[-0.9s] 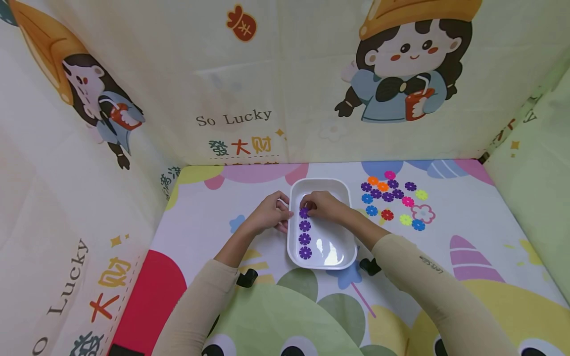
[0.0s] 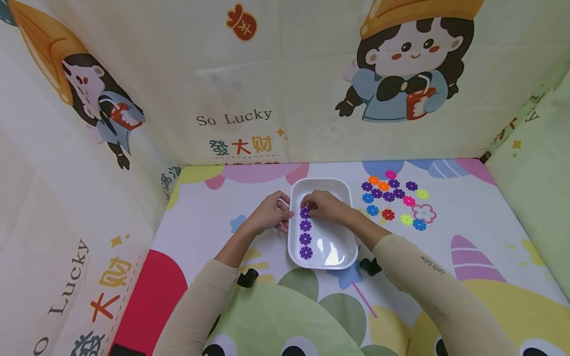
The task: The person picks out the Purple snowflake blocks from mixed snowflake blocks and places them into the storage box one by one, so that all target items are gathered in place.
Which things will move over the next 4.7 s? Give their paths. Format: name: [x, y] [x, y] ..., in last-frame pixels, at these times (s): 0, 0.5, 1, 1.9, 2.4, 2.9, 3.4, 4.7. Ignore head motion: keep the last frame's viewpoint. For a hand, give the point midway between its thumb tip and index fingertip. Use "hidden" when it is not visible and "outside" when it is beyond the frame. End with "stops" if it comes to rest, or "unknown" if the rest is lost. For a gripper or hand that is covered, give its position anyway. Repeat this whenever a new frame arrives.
right hand: [304, 212] [310, 204] [328, 198] [391, 192] [391, 196] [390, 197] [390, 197] [377, 195]

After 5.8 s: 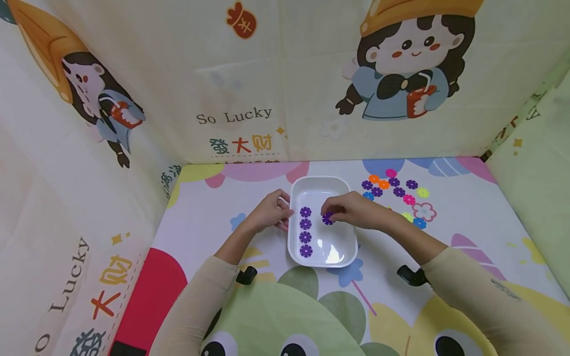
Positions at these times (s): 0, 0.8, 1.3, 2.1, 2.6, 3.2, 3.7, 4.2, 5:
purple snowflake block: [328, 219] [319, 243] [318, 249] stops
right hand: [326, 221] [316, 245] [316, 248] [316, 251] [317, 247] [333, 225] [363, 205] [380, 194] [378, 192]

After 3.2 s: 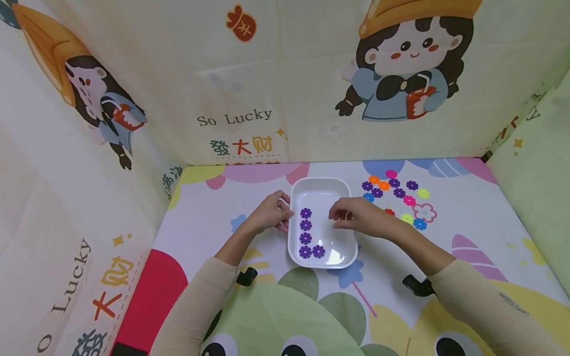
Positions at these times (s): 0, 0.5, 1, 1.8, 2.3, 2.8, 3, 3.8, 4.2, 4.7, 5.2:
purple snowflake block: [377, 192] [377, 192] [377, 192] [376, 192] [376, 192] [377, 194] [377, 194] [349, 197] [331, 211] [319, 225] [318, 233]
right hand: [333, 226] [363, 205] [380, 195] [378, 193] [380, 194] [383, 193] [382, 193] [352, 197] [332, 211] [318, 225] [315, 232]

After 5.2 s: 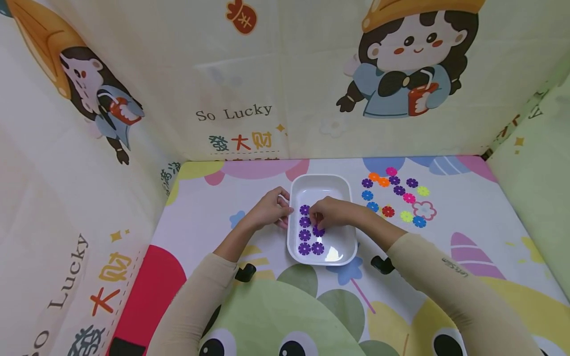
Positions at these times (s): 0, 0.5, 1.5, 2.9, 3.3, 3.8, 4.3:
right hand: [315, 230] [314, 234] [314, 232] [365, 182] stops

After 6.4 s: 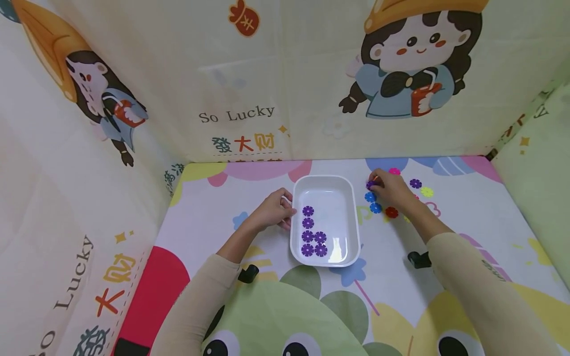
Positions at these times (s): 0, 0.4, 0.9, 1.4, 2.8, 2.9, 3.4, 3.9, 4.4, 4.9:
purple snowflake block: [371, 185] [370, 183] [359, 186] [339, 202] [320, 223] stops
right hand: [372, 185] [371, 183] [359, 186] [339, 203] [318, 223] [318, 223] [318, 224] [317, 224] [318, 217] [342, 202]

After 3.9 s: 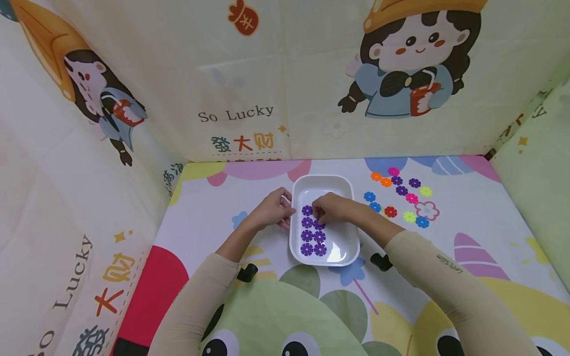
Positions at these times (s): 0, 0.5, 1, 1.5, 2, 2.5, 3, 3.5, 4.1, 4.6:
purple snowflake block: [402, 191] [402, 191] [402, 191] [402, 191] [402, 191] [400, 189] [400, 189] [401, 189] [399, 190] [384, 192]
right hand: [317, 223] [318, 217] [341, 201] [377, 192] [401, 188] [405, 189] [404, 190] [404, 191] [402, 191] [386, 193]

